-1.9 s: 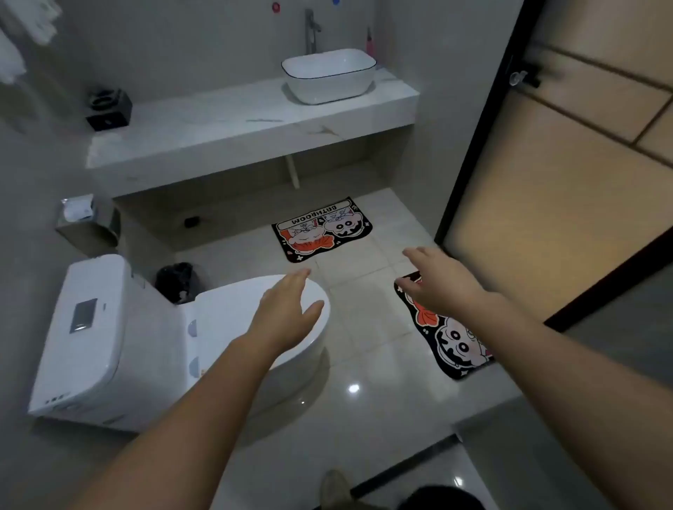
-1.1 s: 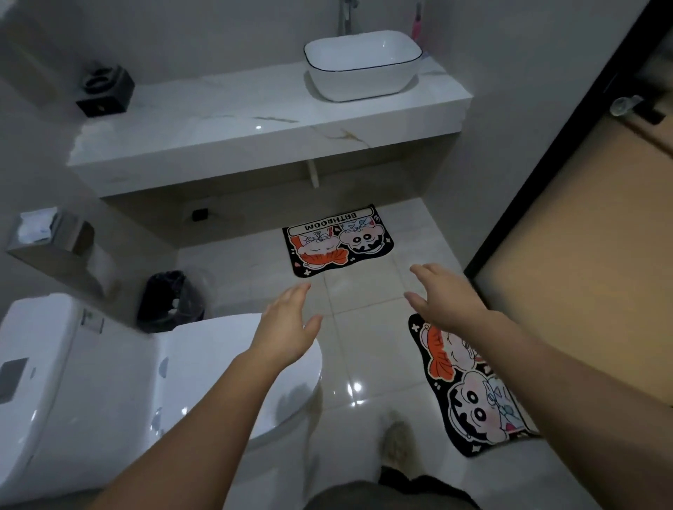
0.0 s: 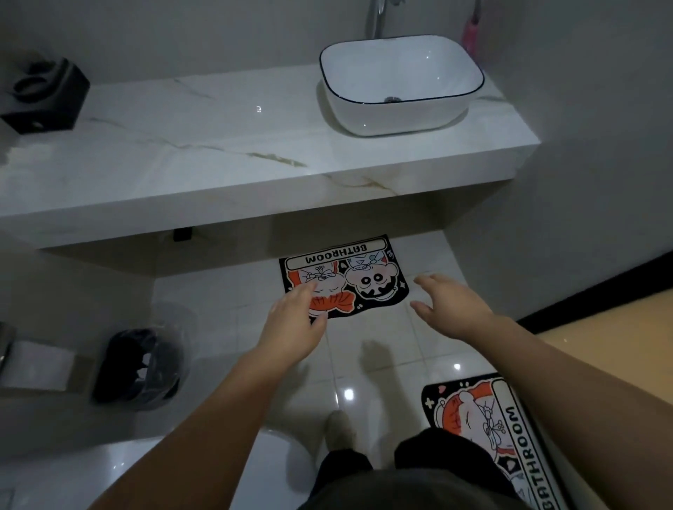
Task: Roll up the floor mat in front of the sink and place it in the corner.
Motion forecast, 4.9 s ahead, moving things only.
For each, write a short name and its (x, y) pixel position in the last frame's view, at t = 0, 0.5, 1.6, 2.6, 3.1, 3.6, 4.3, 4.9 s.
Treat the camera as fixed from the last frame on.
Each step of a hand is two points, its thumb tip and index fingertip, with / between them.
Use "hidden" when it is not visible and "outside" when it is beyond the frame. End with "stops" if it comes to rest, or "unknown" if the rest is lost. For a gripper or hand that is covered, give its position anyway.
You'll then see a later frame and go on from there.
black cartoon bathroom mat: (344, 278) (344, 278) (344, 278) (344, 278) (345, 281) (351, 275) (365, 265) (363, 265)
left hand: (325, 310)/(314, 277) (342, 263)/(334, 242) (322, 260)/(320, 249) (345, 262)/(348, 252) (352, 261)/(356, 251) (364, 256)/(367, 236) (350, 242)/(353, 241) (344, 240)/(353, 235)
right hand: (413, 301)/(415, 277) (409, 239)/(408, 231) (357, 252)/(355, 249) (386, 276)/(391, 266) (384, 275)/(391, 274) (383, 260)/(378, 251) (381, 237)/(372, 232) (380, 237)/(369, 226)

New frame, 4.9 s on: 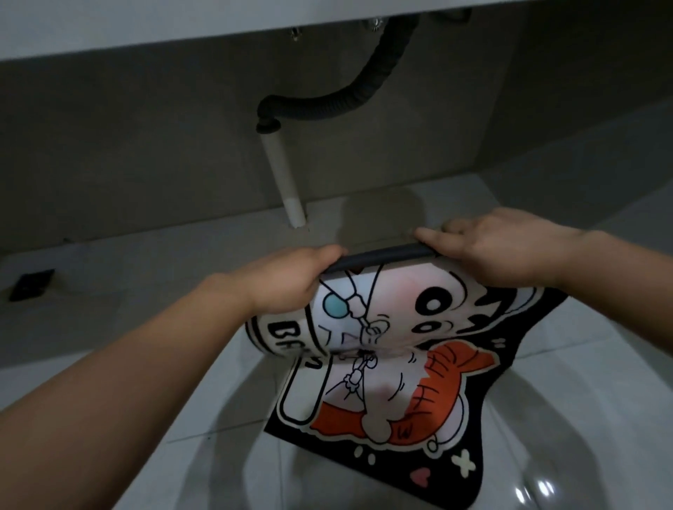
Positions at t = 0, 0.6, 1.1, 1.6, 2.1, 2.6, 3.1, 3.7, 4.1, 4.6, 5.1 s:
black cartoon bathroom mat: (389, 352) (387, 351) (387, 347) (381, 342) (380, 341) (373, 332) (371, 332) (365, 331) (377, 321) (356, 302) (360, 291)
left hand: (322, 274)/(350, 257) (346, 261)/(343, 256) (325, 272)/(329, 262) (348, 261)/(341, 254) (359, 257)/(354, 245) (353, 283)/(342, 255) (353, 267)/(349, 251) (335, 283)/(340, 265) (346, 300)/(346, 258) (349, 285)/(335, 262) (334, 295)/(338, 281)
right hand: (443, 252)/(400, 219) (438, 250)/(409, 220) (417, 258)/(422, 245) (411, 251)/(413, 235) (388, 259)/(380, 230) (392, 262)/(391, 244) (388, 290)/(389, 275) (378, 301)/(375, 279) (383, 272)/(370, 262) (383, 304)/(381, 286) (379, 280)/(373, 263)

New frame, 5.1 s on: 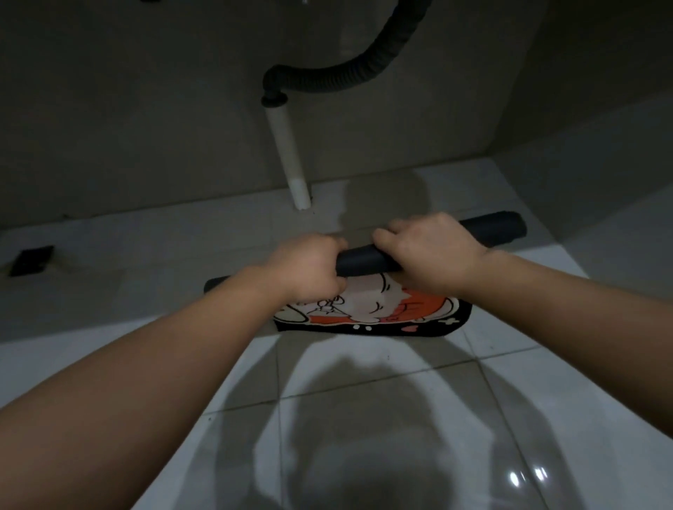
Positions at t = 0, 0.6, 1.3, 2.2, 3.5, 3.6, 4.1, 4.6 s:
black cartoon bathroom mat: (368, 276) (373, 290) (372, 288) (371, 280) (376, 274) (375, 273) (381, 275) (485, 266)
left hand: (342, 278)/(346, 264) (346, 307)/(344, 281) (351, 303)/(352, 272) (346, 279)/(346, 258) (363, 307)/(354, 275) (355, 303)/(349, 275) (369, 296)/(362, 266) (479, 334)/(455, 305)
right hand: (389, 264)/(383, 246) (390, 263)/(381, 253) (388, 272)/(384, 253) (390, 288)/(382, 260) (399, 270)/(392, 257) (398, 276)/(384, 257) (413, 279)/(398, 268) (459, 151)/(459, 173)

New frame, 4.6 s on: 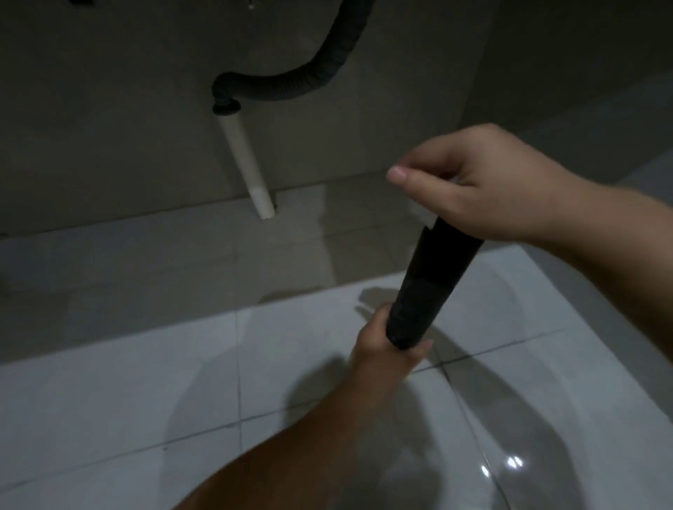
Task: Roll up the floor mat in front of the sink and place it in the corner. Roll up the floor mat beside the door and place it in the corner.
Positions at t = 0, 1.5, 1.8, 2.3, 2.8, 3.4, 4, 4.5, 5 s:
black cartoon bathroom mat: (431, 279) (481, 309) (496, 286) (499, 251) (505, 244) (509, 237) stops
left hand: (434, 344)/(411, 315) (479, 331)/(489, 286) (484, 305)/(476, 252) (560, 239)/(542, 256) (539, 255)/(528, 257) (547, 253)/(529, 259) (570, 302)/(567, 297) outside outside
right hand: (386, 165)/(395, 186) (518, 307)/(522, 343) (544, 289)/(544, 299) (563, 270)/(551, 250) (569, 288)/(553, 280) (557, 285)/(555, 273) (619, 330)/(606, 334) outside outside

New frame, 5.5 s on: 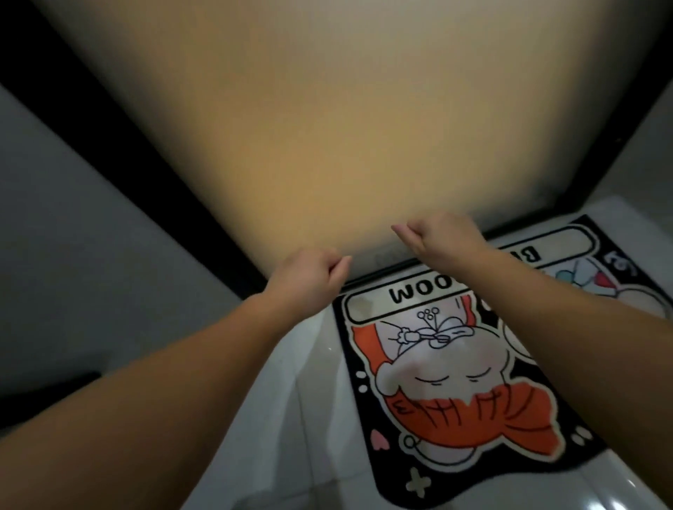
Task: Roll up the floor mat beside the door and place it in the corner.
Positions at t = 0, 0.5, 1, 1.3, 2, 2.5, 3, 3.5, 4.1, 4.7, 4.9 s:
black cartoon bathroom mat: (494, 352) (494, 352) (494, 352) (494, 352) (492, 357) (573, 371) (512, 366) (518, 356) (505, 348) (503, 339) (492, 338)
left hand: (349, 254)/(329, 280) (494, 294)/(493, 300) (540, 311)/(550, 299) (533, 322)/(543, 308) (531, 303)/(541, 272) (504, 246)/(529, 235) (465, 248)/(454, 231) (426, 252)/(436, 245) (461, 243)/(461, 227) (440, 238)/(450, 229) (480, 236)/(470, 205)
right hand: (392, 222)/(418, 241) (626, 334)/(636, 338) outside outside outside outside (608, 240)/(598, 235) (600, 252)/(542, 231) (621, 263)/(567, 200) (623, 257)/(633, 246) (620, 244)/(592, 209)

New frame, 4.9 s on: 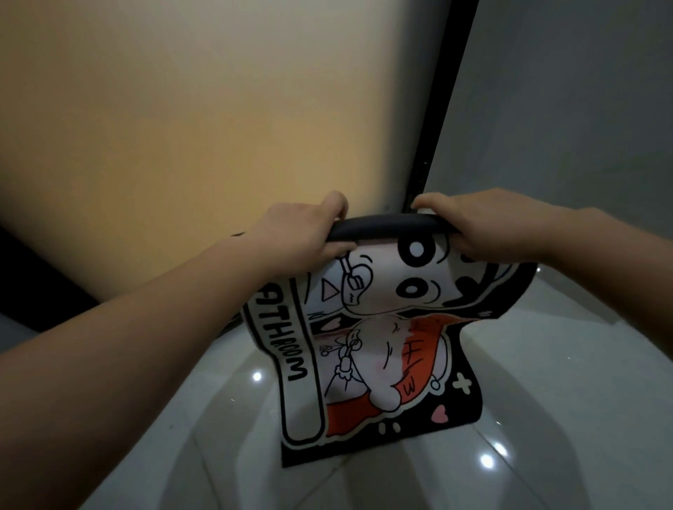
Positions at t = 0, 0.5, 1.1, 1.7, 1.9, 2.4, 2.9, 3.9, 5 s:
black cartoon bathroom mat: (379, 326) (367, 330) (355, 339) (351, 328) (353, 327) (360, 316) (386, 305) (365, 299) (369, 285)
left hand: (352, 237)/(338, 214) (342, 245)/(338, 233) (360, 249)/(350, 237) (370, 249)/(352, 224) (358, 256)/(357, 228) (347, 243)/(357, 233) (361, 286)/(362, 243) (341, 268)/(351, 252) (348, 267)/(357, 238)
right hand: (440, 228)/(419, 206) (427, 243)/(426, 234) (395, 250)/(402, 240) (381, 240)/(387, 234) (387, 251)/(396, 235) (390, 284)/(387, 253) (383, 255)/(387, 239) (387, 288)/(377, 252) (397, 290)/(386, 276)

